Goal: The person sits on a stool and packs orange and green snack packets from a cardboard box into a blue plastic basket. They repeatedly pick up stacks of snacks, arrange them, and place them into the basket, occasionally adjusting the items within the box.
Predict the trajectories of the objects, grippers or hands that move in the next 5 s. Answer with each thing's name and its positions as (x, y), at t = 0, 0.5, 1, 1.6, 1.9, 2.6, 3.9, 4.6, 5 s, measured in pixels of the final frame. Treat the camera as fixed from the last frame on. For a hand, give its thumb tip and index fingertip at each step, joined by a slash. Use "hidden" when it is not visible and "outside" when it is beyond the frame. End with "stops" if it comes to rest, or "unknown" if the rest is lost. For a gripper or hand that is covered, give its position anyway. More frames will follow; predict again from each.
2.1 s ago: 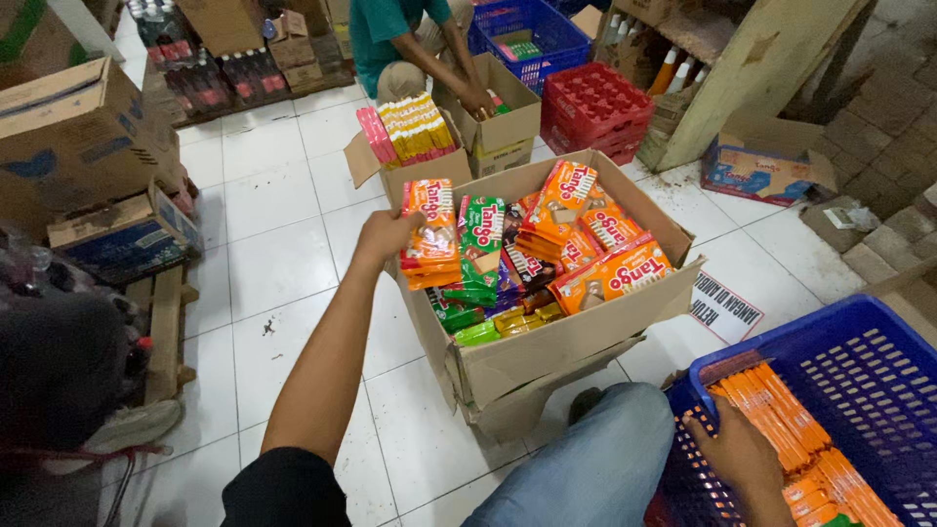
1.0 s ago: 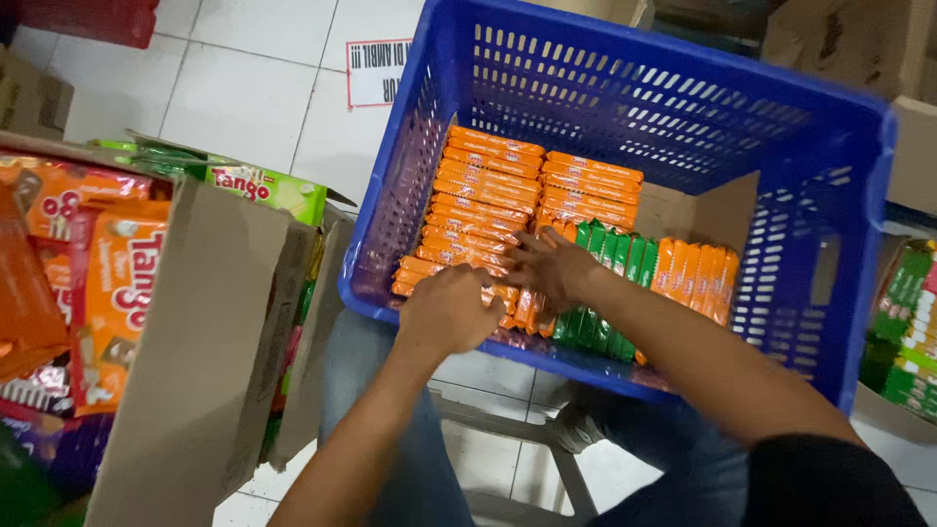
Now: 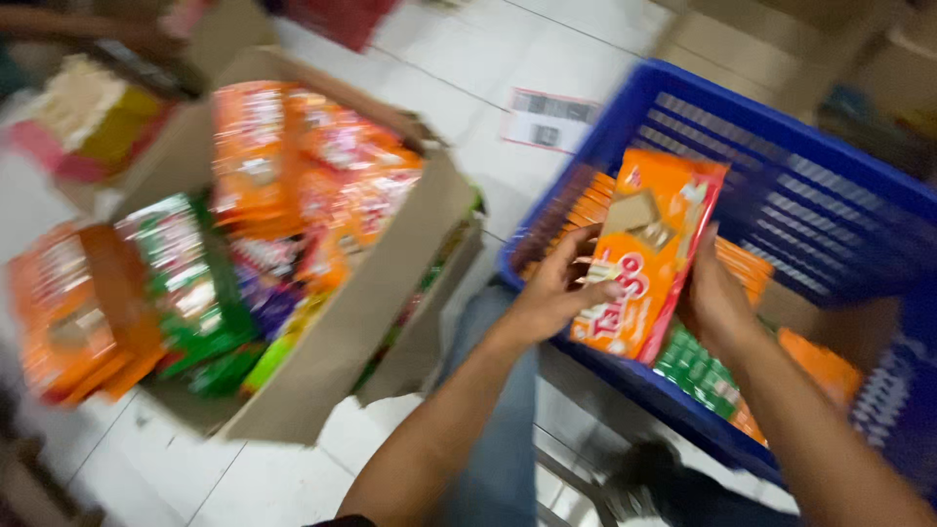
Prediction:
stack of orange Tango packets: (650, 255) (258, 132) (328, 156) stops
stack of green Tango packets: (682, 362) (682, 362) (682, 362) (682, 362) (677, 336) (726, 271) (373, 200) stops
stack of green Tango packets: (714, 384) (714, 384) (714, 384) (714, 384) (714, 384) (714, 384) (714, 384) (730, 359) (718, 271)
left hand: (621, 299)/(604, 236) (243, 166)/(206, 136) (336, 141)/(305, 129) (681, 365)/(650, 335) (681, 354)/(645, 329) (697, 340)/(643, 257) (626, 344)/(645, 290) (680, 396)/(672, 375) (737, 368)/(710, 318)
right hand: (700, 222)/(657, 261) (542, 342)/(556, 304) (547, 343)/(559, 316) (743, 395)/(695, 360) (698, 379)/(649, 343) (729, 271)/(742, 254) (641, 335)/(641, 318) (732, 409)/(690, 354) (726, 273)/(740, 264)

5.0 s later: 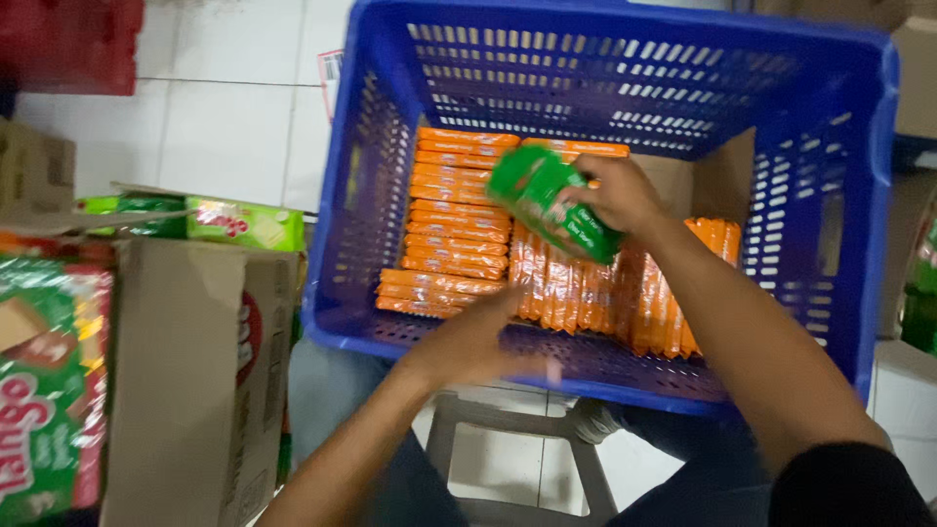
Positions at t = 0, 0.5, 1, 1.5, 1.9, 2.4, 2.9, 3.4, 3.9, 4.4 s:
stack of green Tango packets: (556, 203) (154, 390) outside outside outside stops
stack of orange Tango packets: (436, 294) (436, 294) (436, 294) (436, 294) (436, 294) (436, 294) (443, 276) (482, 277) (88, 357) outside
left hand: (558, 376)/(535, 299) outside/(70, 368) outside outside (295, 522)/(271, 424) (460, 334)/(447, 327) (458, 330)/(452, 311) (436, 335)/(418, 324) outside outside
right hand: (560, 207)/(572, 188) (329, 375)/(285, 316) (363, 363)/(366, 337) (409, 412)/(412, 371) (399, 401)/(395, 373) (574, 329)/(557, 265) (475, 310)/(445, 278) (496, 294)/(482, 282) (280, 524)/(243, 439) (448, 336)/(435, 294)

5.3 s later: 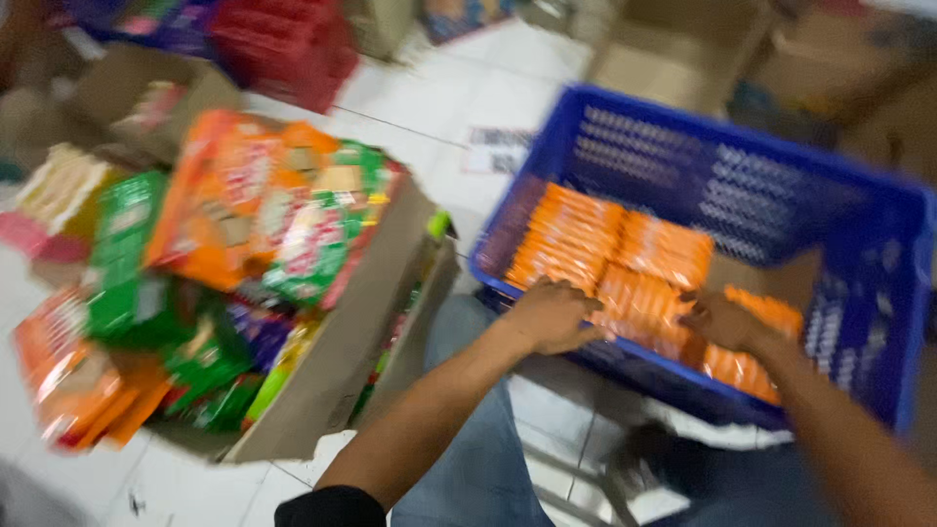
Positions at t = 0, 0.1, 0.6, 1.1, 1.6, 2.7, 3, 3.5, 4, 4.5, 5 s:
stack of orange Tango packets: (736, 340) (736, 340) (686, 318) (675, 310) (485, 235) (228, 385) stops
stack of orange Tango packets: (779, 329) (779, 329) (779, 329) (779, 329) (779, 329) (779, 329) (733, 333) (737, 313) (680, 261) (612, 294) hidden
blue plastic basket: (703, 263) (703, 263) (703, 263) (703, 263) (703, 263) (703, 263) (703, 263) (673, 218) (690, 225) (632, 243) (602, 220)
left hand: (604, 338)/(600, 318) (605, 330)/(580, 316) (591, 331)/(576, 306) (602, 329)/(583, 302) (439, 341)/(396, 264) (512, 413)/(510, 366) (636, 367)/(648, 323) (660, 350)/(667, 315) (685, 323)/(660, 293) (583, 421)/(585, 376) outside/(343, 513)
right hand: (675, 323)/(683, 311) (713, 327)/(721, 301) (647, 316)/(709, 274) (652, 296)/(695, 266) (481, 279)/(470, 234) (650, 290)/(646, 279) (723, 312)/(745, 300) (706, 298)/(743, 259) (674, 267)/(706, 213) (612, 304)/(636, 281) (653, 324)/(620, 304)

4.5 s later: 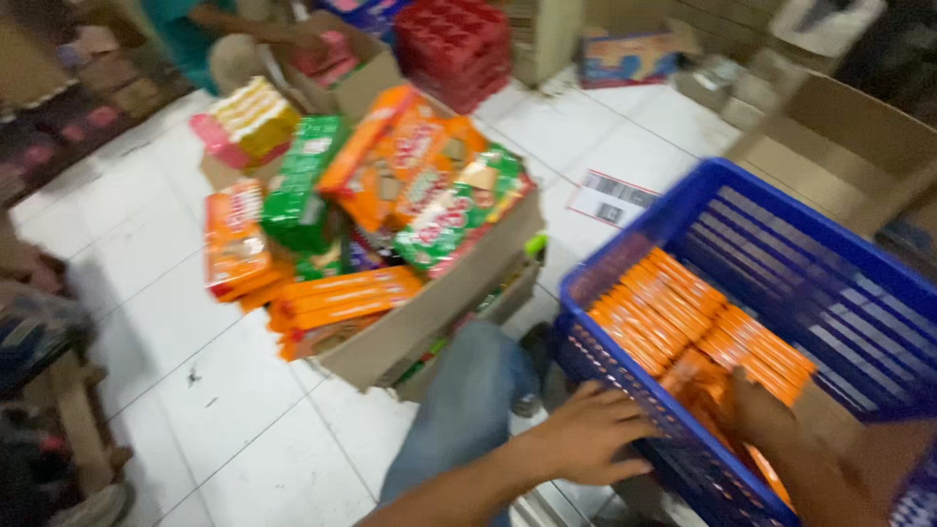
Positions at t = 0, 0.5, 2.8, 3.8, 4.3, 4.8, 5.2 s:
cardboard box of Tango snacks: (388, 249) (388, 249) (388, 249) hidden hidden (350, 228) (350, 228)
blue plastic basket: (761, 344) (717, 321) (693, 339) (619, 275) stops
left hand: (649, 477)/(665, 440) (373, 472)/(391, 447) (223, 518)/(252, 502) unknown
right hand: (699, 403)/(732, 393) (732, 445)/(705, 408) (565, 345)/(578, 333) unknown

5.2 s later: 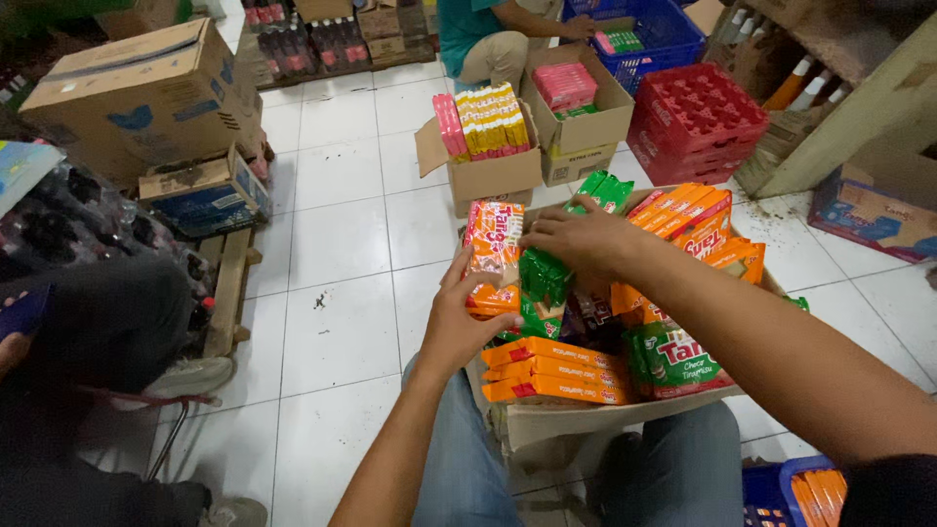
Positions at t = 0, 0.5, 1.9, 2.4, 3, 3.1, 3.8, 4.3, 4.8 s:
stack of orange Tango packets: (493, 258) (492, 258) (511, 275) (489, 272) (346, 278) (352, 308) (411, 414) (430, 419) (433, 418)
stack of green Tango packets: (577, 231) (693, 196) (768, 340) (776, 357) (791, 355) (793, 351) (735, 250) stops
stack of green Tango packets: (542, 305) (542, 305) (542, 305) (542, 305) (542, 305) (542, 305) (542, 305) (543, 290) (522, 288)
left hand: (524, 330)/(500, 278) (514, 313)/(498, 284) (515, 265)/(563, 295) (485, 280)/(538, 298) (351, 290)/(347, 263) (340, 311)/(348, 286) (374, 387)/(426, 365) (391, 378)/(444, 359) (393, 374)/(447, 356)
right hand: (585, 277)/(525, 249) (701, 254)/(744, 157) (764, 435)/(775, 409) (763, 447)/(779, 423) (736, 424)/(824, 359) (733, 406)/(825, 341) (676, 267)/(721, 227) (530, 278)/(545, 238) (485, 268)/(492, 227)

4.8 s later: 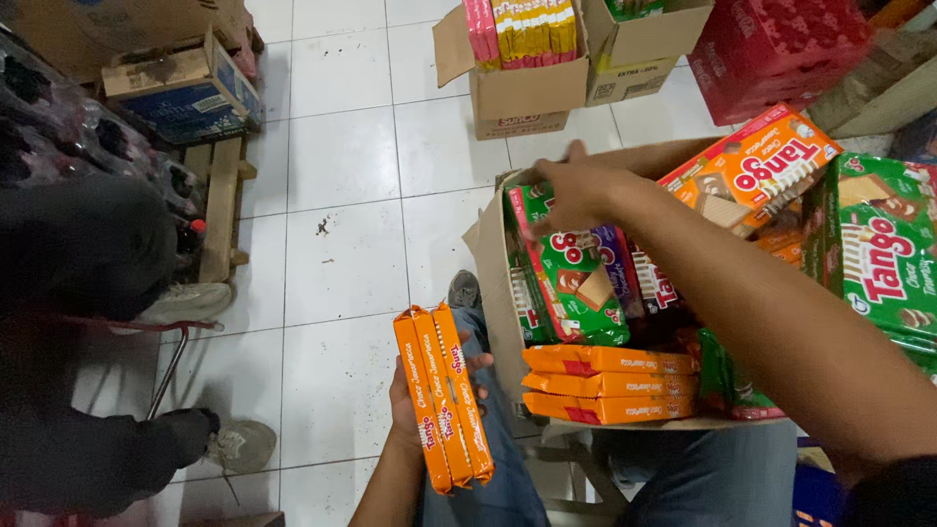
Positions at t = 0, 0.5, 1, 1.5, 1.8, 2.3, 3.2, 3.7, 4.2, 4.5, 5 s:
stack of orange Tango packets: (444, 397) (441, 400) (436, 396) (436, 401) (438, 402) (412, 321) (579, 271) (573, 267) (543, 213) (562, 226) (568, 270)
stack of green Tango packets: (568, 266) (574, 188) (559, 219) (549, 261) (543, 277) (543, 277) (543, 277) (543, 277) (543, 277) (543, 277) hidden
left hand: (401, 366)/(467, 342) (400, 369)/(466, 346) (394, 369)/(459, 346) (395, 369)/(459, 345) (395, 370)/(459, 349) (382, 304)/(397, 287) (545, 339)/(525, 288) (533, 321)/(516, 261) (445, 301)/(462, 254) (435, 297)/(458, 241) (550, 317)/(512, 240)
right hand: (524, 241)/(535, 180) (531, 210)/(566, 76) (562, 261)/(512, 282) (577, 303)/(522, 328) (566, 267)/(557, 226) (561, 295)/(546, 238) (577, 241)/(529, 239) (535, 261)/(591, 200) (554, 275)/(521, 171) (590, 244)/(498, 267) (684, 288)/(622, 187)

